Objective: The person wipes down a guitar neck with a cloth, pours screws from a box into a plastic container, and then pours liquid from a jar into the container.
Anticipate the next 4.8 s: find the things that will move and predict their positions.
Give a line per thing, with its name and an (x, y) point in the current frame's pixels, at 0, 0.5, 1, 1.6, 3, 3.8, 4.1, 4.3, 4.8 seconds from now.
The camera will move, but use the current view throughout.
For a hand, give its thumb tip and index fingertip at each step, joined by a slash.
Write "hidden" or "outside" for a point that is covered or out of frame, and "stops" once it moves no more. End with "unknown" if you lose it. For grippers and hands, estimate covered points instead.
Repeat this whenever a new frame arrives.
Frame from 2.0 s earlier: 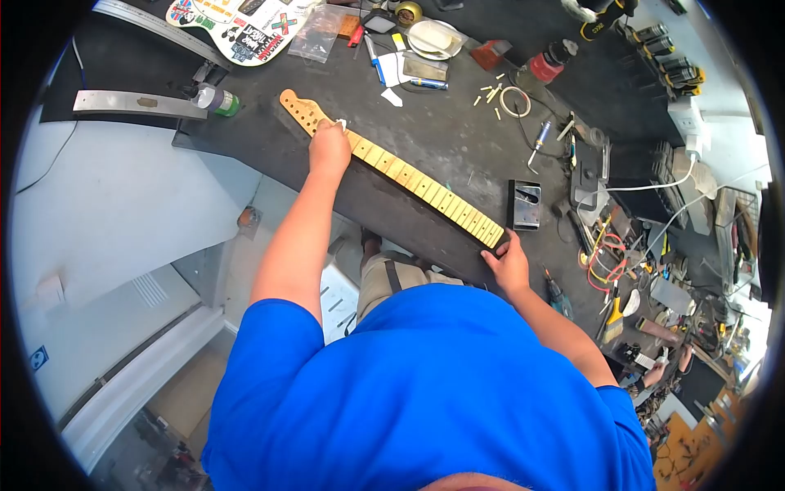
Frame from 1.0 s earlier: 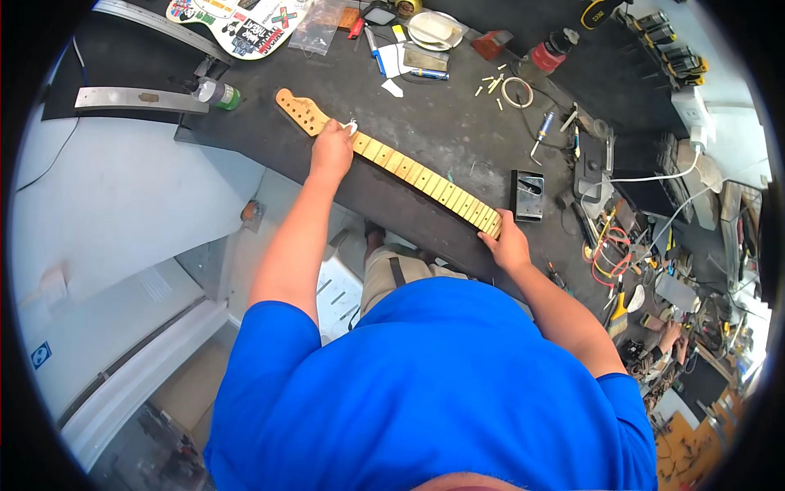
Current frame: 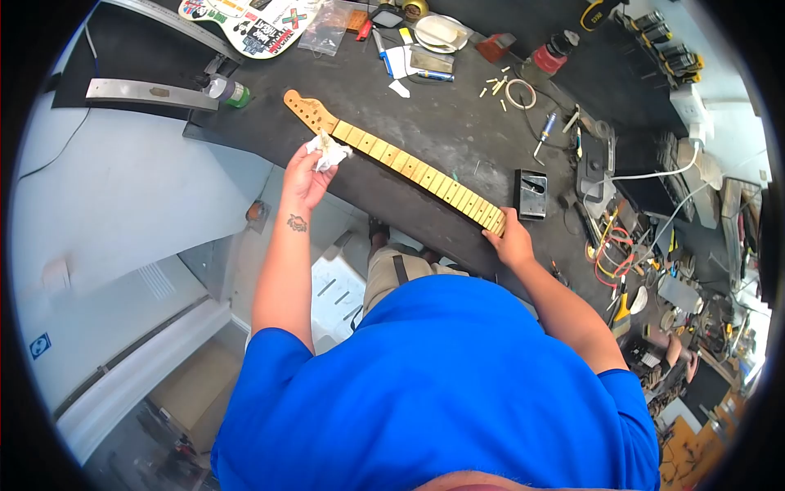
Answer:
small white cloth: (329, 151) (341, 152) (359, 128) (370, 132) (368, 143) (350, 124) (351, 121) (375, 144) (390, 136)
left hand: (322, 153)/(326, 140) (338, 153)/(336, 145) (362, 135)/(359, 123) (368, 142)/(370, 136) (365, 141)/(369, 139) (347, 120)/(344, 115) (349, 125)/(347, 118) (373, 146)/(371, 140) (382, 140)/(385, 133)

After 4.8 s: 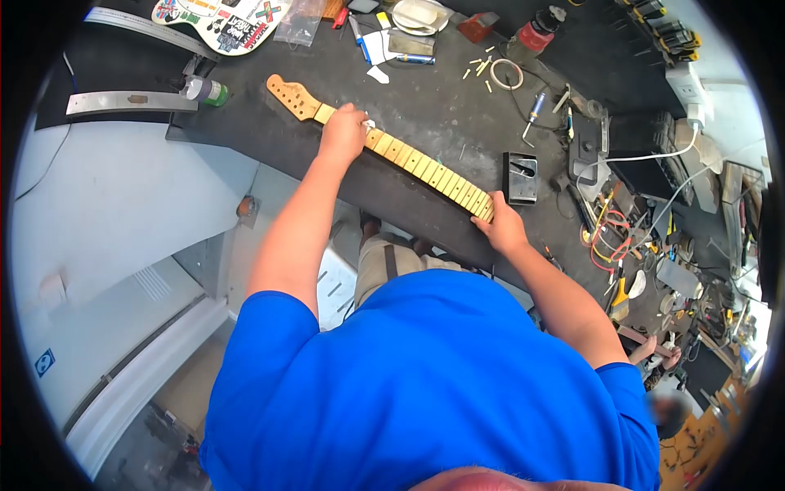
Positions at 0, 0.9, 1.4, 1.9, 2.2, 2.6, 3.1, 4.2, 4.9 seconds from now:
maple guitar neck: (384, 145) (378, 153) (378, 152) (380, 154) (382, 155) (382, 155) (385, 147) (352, 129) (355, 129)
small white cloth: (369, 124) (344, 143) (339, 131) (372, 141) (377, 140) (372, 158) (365, 187) (393, 163) (369, 140)
left hand: (361, 128)/(364, 121) (336, 143)/(335, 135) (334, 134)/(337, 127) (367, 143)/(369, 136) (370, 145)/(373, 139) (366, 159)/(368, 155) (360, 186)/(363, 180) (299, 127)/(306, 106) (318, 127)/(330, 106)
right hand: (477, 219)/(490, 198) (478, 219)/(491, 196) (478, 217)/(492, 195) (479, 217)/(492, 194) (478, 217)/(491, 194) (479, 217)/(492, 194) (479, 216)/(493, 192) (387, 168)/(398, 160) (366, 142)/(373, 137)

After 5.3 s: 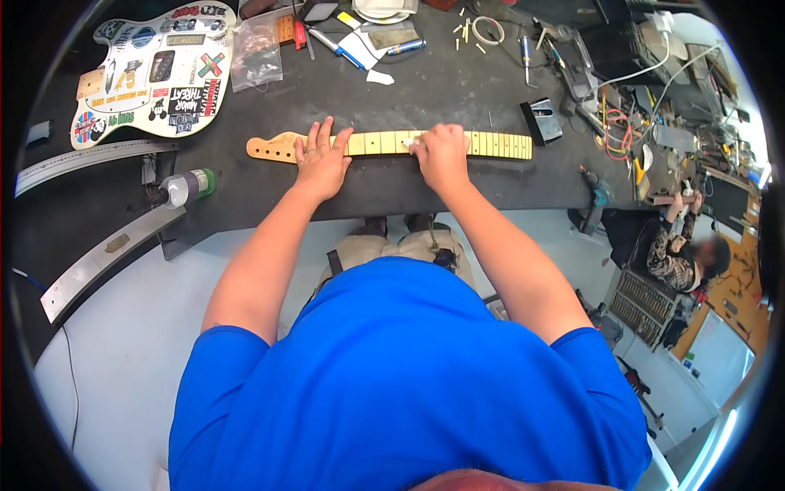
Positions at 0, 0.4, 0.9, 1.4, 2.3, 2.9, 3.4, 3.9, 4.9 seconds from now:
small white cloth: (412, 144) (416, 131) (427, 134) (433, 134) (449, 144) (454, 130) (459, 141) (462, 144) (473, 136)
right hand: (416, 144)/(420, 141) (417, 137)/(423, 133) (427, 138)/(433, 135) (433, 142)/(439, 136) (446, 149)/(452, 145) (454, 135)/(461, 132) (460, 146)/(466, 144) (460, 148)/(468, 145) (471, 140)/(479, 138)

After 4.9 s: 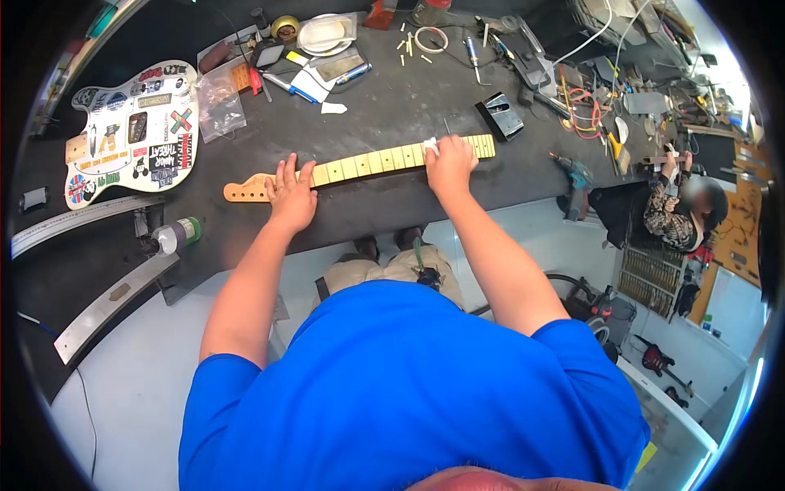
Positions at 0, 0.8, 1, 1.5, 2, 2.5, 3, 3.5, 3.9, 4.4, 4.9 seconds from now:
small white cloth: (430, 146) (440, 162) (437, 137) (444, 146) (452, 159) (454, 142) (457, 138) (468, 157) (472, 151) (472, 135) (477, 138)
right hand: (429, 150)/(437, 147) (435, 163)/(443, 161) (437, 142)/(444, 138) (442, 151)/(449, 148) (448, 161)/(455, 160) (452, 145)/(460, 143) (454, 142)/(463, 143) (465, 159)/(472, 157) (468, 154)/(476, 152) (472, 137)/(479, 138) (476, 141)/(484, 140)

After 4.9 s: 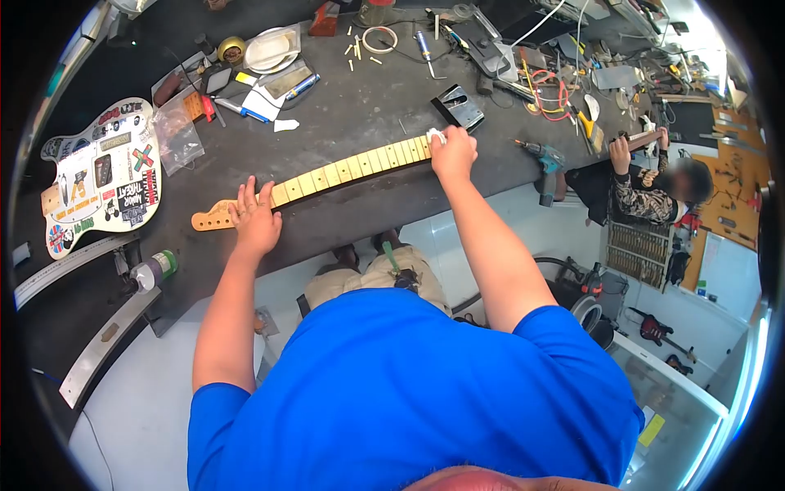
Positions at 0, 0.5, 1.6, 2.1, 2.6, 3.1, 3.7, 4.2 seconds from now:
small white cloth: (435, 135) (446, 150) (455, 141) (458, 151) (538, 200) (519, 186) (535, 187) (469, 204)
right hand: (435, 138)/(443, 136) (442, 148)/(451, 145) (452, 140)/(459, 143) (455, 155)/(461, 159) (543, 200)/(531, 192) (528, 183)/(514, 180) (536, 172)/(532, 182) (471, 211)/(466, 196)

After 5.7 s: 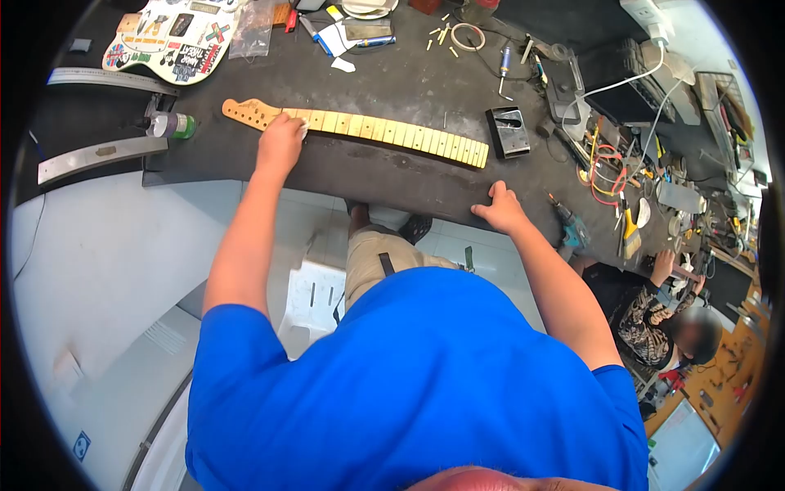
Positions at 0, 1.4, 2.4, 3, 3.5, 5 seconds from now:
small white cloth: (302, 130) (367, 119) (438, 129) hidden hidden (500, 176)
left hand: (302, 125)/(302, 122) (361, 124)/(363, 125) (435, 137)/(436, 136) (470, 147)/(466, 148) (487, 162)/(485, 162) (490, 170)/(502, 154)
right hand: (475, 210)/(494, 193) (477, 212)/(492, 193) (476, 214)/(491, 195) (474, 215)/(493, 181) stops

